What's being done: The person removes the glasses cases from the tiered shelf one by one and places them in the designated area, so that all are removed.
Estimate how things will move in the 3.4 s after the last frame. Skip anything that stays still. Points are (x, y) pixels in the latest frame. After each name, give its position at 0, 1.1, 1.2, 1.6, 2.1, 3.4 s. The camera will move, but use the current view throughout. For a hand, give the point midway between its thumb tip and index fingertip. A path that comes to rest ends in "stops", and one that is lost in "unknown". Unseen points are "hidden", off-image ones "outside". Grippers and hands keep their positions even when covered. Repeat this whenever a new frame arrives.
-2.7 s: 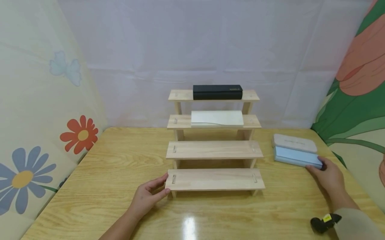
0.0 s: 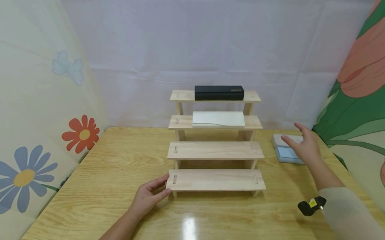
right hand: (274, 128) (251, 115) (248, 114) (237, 114) (224, 115) (211, 118)

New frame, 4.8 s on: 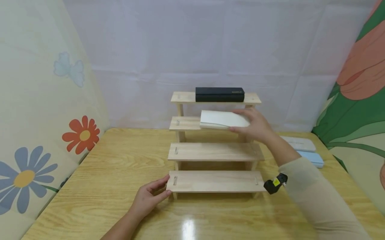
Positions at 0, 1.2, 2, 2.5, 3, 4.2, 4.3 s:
white glasses case: hidden (260, 120) (284, 126) (298, 136) (303, 149) (303, 170) (303, 170)

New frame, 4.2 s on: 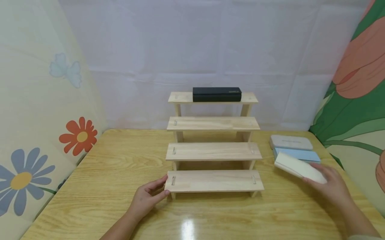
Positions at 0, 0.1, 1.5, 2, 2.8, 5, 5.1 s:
white glasses case: (300, 169) (300, 169) (300, 176) (301, 176) (303, 177) hidden hidden
right hand: (292, 169) (292, 169) (292, 176) (292, 176) (298, 176) unknown

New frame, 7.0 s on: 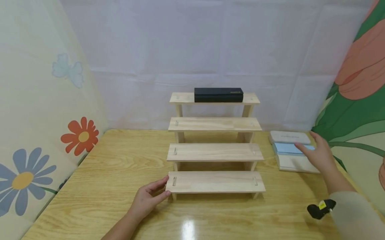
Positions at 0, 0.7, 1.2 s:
right hand: (290, 135) (273, 112) (262, 100)

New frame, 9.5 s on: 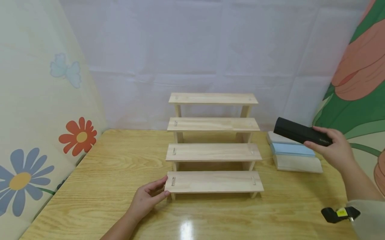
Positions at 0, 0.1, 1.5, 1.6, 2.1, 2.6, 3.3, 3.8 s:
black glasses case: (303, 133) (303, 136) (300, 163) (300, 164) (301, 171) (301, 176) (301, 181) (300, 183)
right hand: (294, 133) (294, 136) (292, 163) (292, 165) (292, 172) (292, 176) (293, 182) (292, 183)

